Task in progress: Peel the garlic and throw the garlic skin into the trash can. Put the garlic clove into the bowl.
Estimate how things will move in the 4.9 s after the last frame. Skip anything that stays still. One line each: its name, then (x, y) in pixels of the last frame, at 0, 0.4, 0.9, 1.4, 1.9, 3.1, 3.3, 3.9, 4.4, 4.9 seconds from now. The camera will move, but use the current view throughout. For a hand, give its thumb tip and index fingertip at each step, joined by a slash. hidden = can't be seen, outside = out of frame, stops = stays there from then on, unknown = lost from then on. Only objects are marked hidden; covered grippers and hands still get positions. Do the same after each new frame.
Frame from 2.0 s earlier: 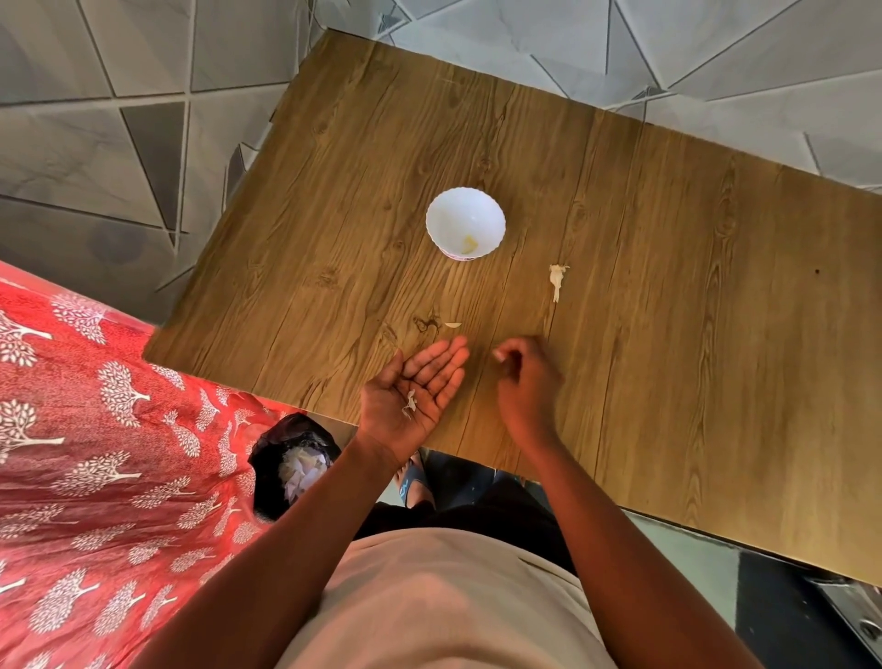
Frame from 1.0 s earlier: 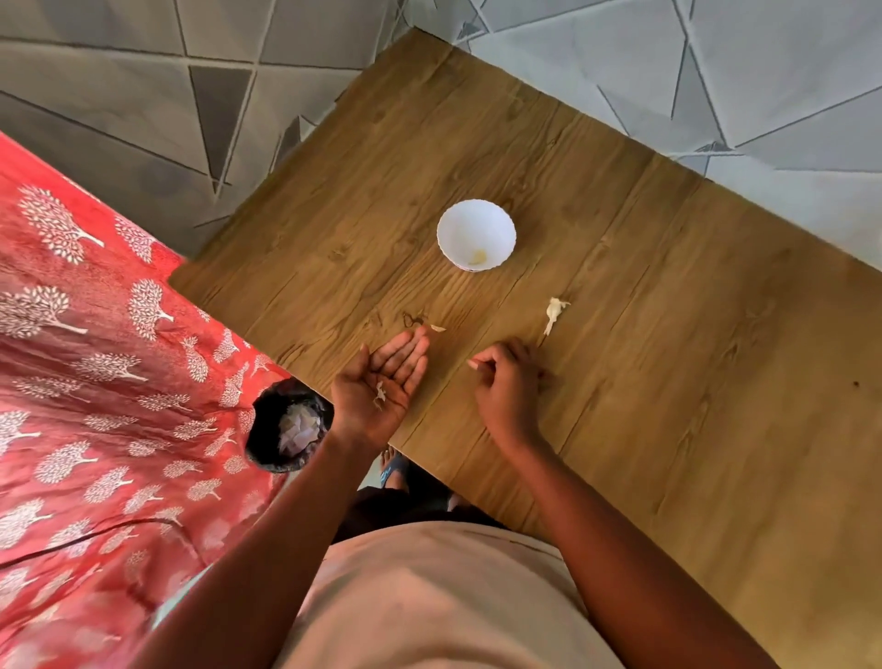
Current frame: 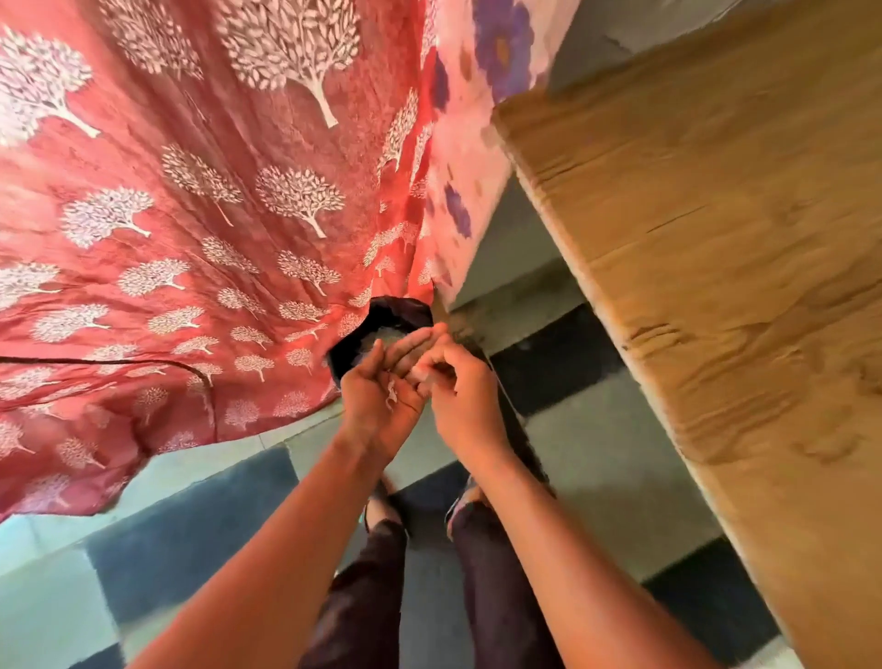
bits of garlic skin: (391, 393) (366, 359) hidden hidden hidden hidden hidden hidden hidden hidden
left hand: (389, 345)/(439, 342) (355, 339)/(378, 336) (354, 322)/(374, 326) (363, 336)/(376, 337) (422, 377)/(439, 373) outside outside outside outside outside
right hand: (422, 372)/(418, 375) (387, 346)/(380, 340) (360, 341)/(360, 332) (380, 337)/(383, 343) (463, 390)/(459, 380) outside outside outside outside outside

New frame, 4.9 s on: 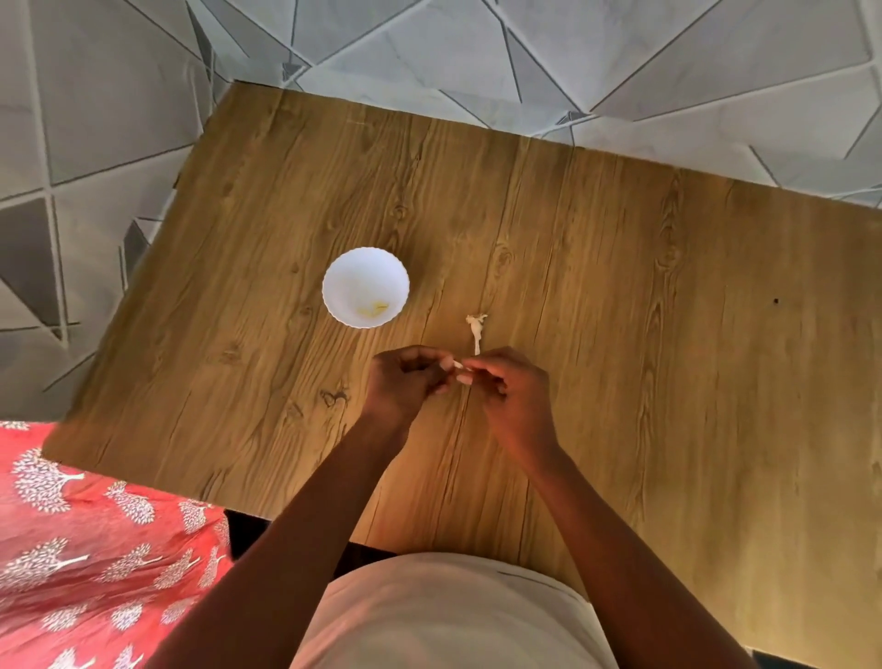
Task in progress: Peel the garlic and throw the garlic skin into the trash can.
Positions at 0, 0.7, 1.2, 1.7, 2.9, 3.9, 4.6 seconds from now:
small garlic clove: (458, 364) hidden hidden hidden (448, 414) (429, 403) (449, 415)
left hand: (448, 364)/(451, 361) (426, 432)/(432, 415) (432, 424)/(432, 400) (434, 425)/(432, 397) (421, 408)/(441, 406) (411, 412)/(420, 408) (434, 410)/(441, 415)
right hand: (473, 375)/(466, 356) (465, 410)/(462, 407) (467, 411)/(467, 416) (460, 397)/(467, 386) (457, 414)/(453, 427) (452, 413)/(460, 418) (460, 406)/(453, 410)

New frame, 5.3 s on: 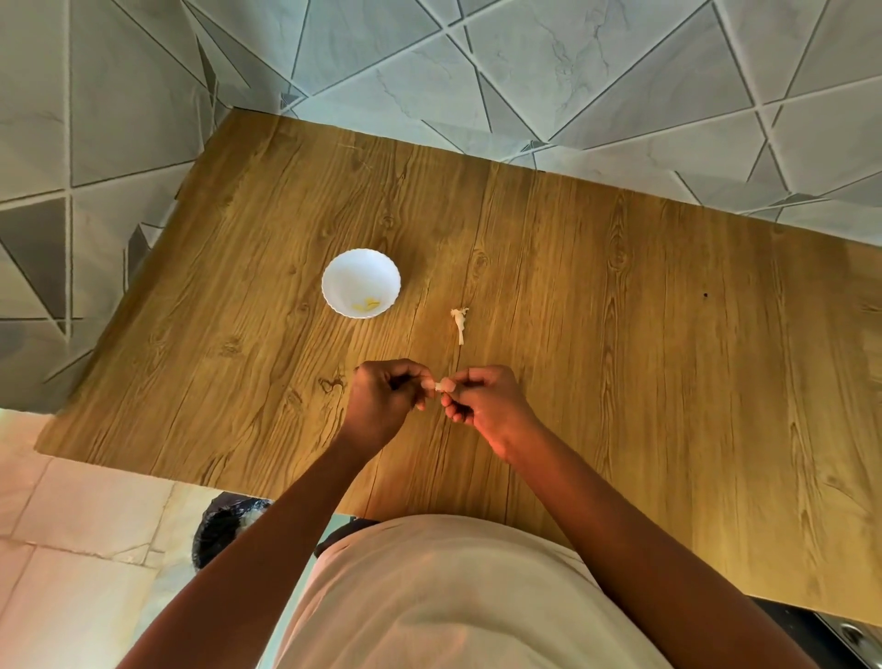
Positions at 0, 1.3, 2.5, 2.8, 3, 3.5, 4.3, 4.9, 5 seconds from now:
left hand: (414, 385)/(429, 387) (428, 390)/(441, 385) (426, 395)/(427, 390) (429, 396)/(430, 389) (430, 397)/(431, 389) (424, 391)/(430, 387) (434, 393)/(434, 392) stops

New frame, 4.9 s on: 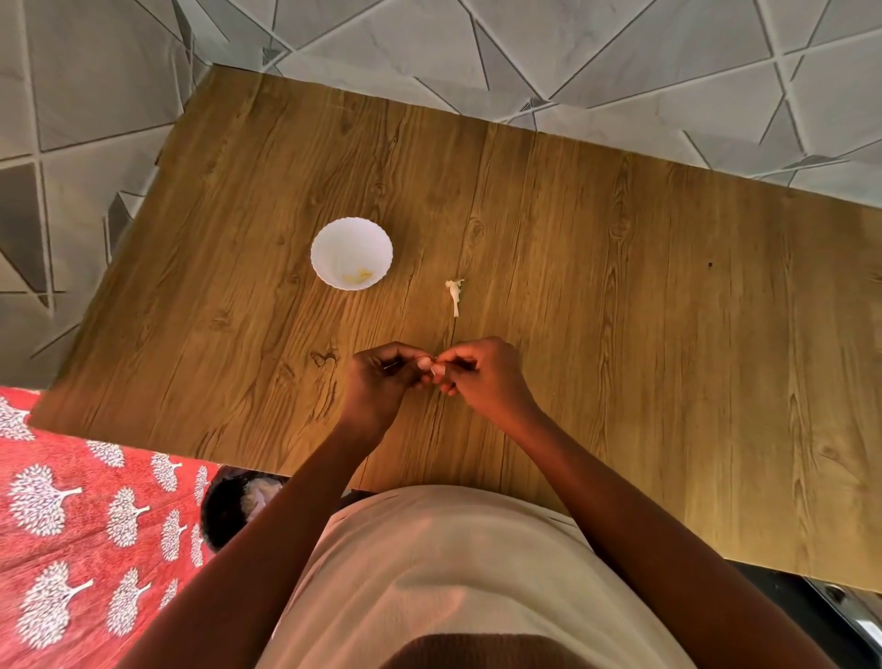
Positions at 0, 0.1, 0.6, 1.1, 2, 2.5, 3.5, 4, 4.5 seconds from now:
small garlic clove: (433, 364) (432, 368) (431, 365) (424, 374) (434, 371) (433, 372) (367, 351) stops
bits of garlic skin: hidden hidden hidden (432, 364) (432, 364) (432, 364) (432, 364) (432, 364) (418, 380)
left hand: (426, 364)/(429, 361) (426, 364)/(429, 361) (424, 367)/(428, 356) (423, 379)/(424, 364) (418, 370)/(431, 371) (418, 374)/(429, 377) (375, 408)/(366, 389) (373, 411)/(365, 393) (354, 408)/(361, 393)
right hand: (440, 366)/(433, 362) (442, 365)/(432, 363) (443, 361)/(437, 363) (449, 368)/(449, 368) (448, 369)/(440, 366) (449, 371)/(443, 368) (442, 372)/(430, 341) (424, 386)/(427, 359) (410, 420)/(408, 405)

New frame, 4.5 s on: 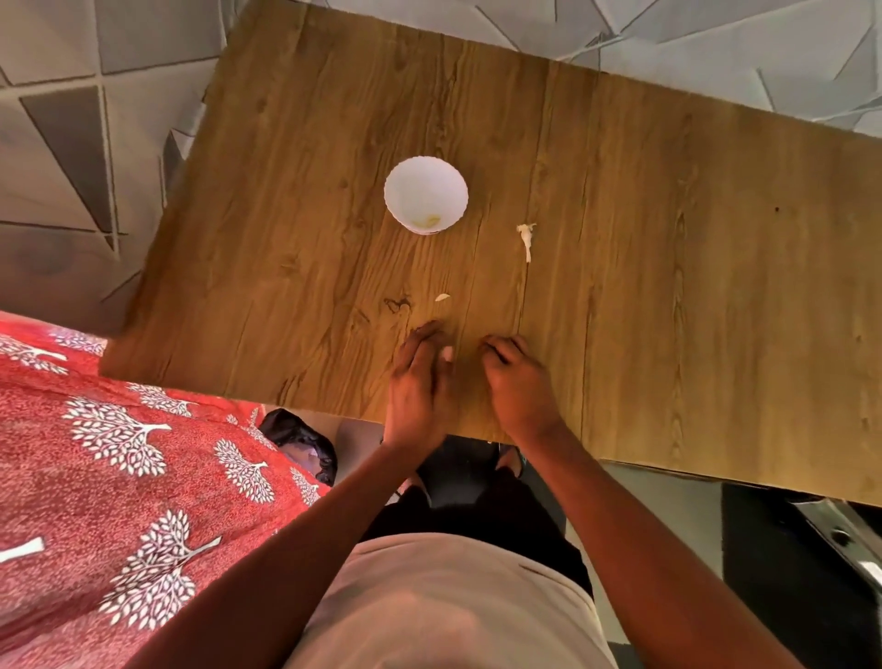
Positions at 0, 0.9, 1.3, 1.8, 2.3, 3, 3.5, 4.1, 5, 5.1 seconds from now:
bits of garlic skin: (471, 334) (448, 364) (398, 369) (401, 374) (406, 379) (406, 376) (399, 371) (398, 372) (408, 380) (411, 383)
left hand: (442, 350)/(443, 337) (434, 304)/(491, 302) (380, 319)/(428, 299) (381, 321)/(429, 303) (384, 326)/(435, 313) (385, 325)/(436, 314) (387, 323)/(433, 303) (385, 330)/(430, 310) (383, 341)/(434, 325) (387, 341)/(437, 325)
right hand: (493, 364)/(485, 350) (446, 338)/(456, 333) (491, 328)/(474, 307) (502, 350)/(485, 337) (486, 351)/(484, 324) (492, 318)/(484, 310) (512, 323)/(508, 318) (491, 348)/(482, 336) (425, 378)/(417, 374) (418, 382)/(408, 378)

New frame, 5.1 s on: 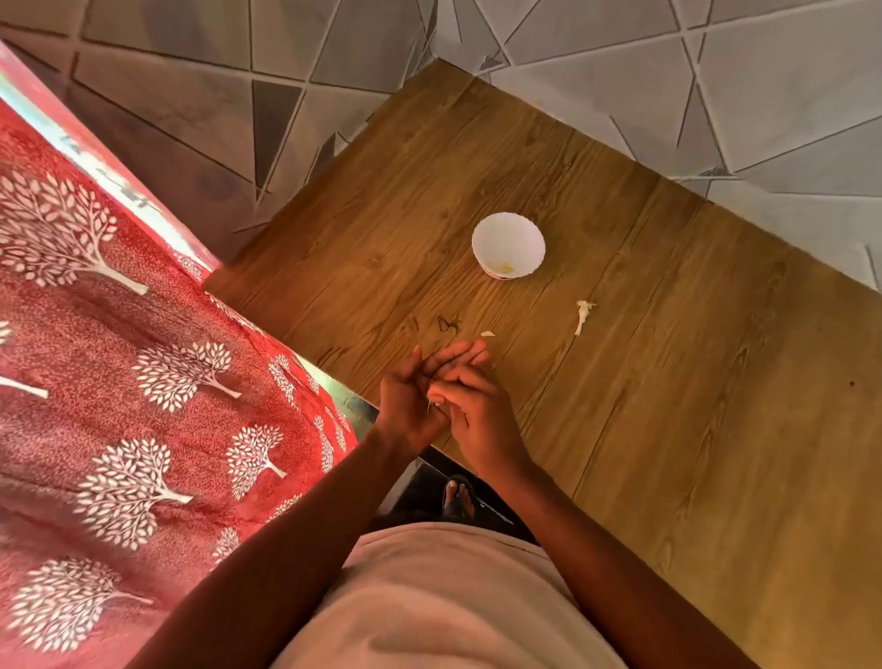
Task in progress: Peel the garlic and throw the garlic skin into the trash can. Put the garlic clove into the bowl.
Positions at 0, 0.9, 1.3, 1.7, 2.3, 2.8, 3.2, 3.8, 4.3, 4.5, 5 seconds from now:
bits of garlic skin: (431, 404) (238, 476) (182, 452) (211, 446) (268, 443) hidden hidden hidden hidden hidden hidden
red curtain with white trees: (138, 407) (138, 407) (84, 425) (144, 458) (204, 444) stops
left hand: (425, 350)/(473, 353) (224, 431)/(257, 406) (167, 421)/(188, 399) (194, 431)/(202, 412) (251, 432)/(267, 418) (256, 426)/(286, 425) (267, 422)/(295, 421) (262, 427)/(287, 423) (240, 427)/(253, 419) (235, 428)/(249, 422) (396, 396)/(408, 387)
right hand: (436, 389)/(429, 385) (355, 414)/(347, 414) (245, 461)/(236, 447) (209, 398)/(170, 399) (258, 402)/(255, 401) (275, 444)/(285, 447) (279, 437)/(280, 426) (280, 439)/(282, 433) (272, 433)/(267, 427) (267, 437)/(261, 431) (436, 401)/(428, 387)

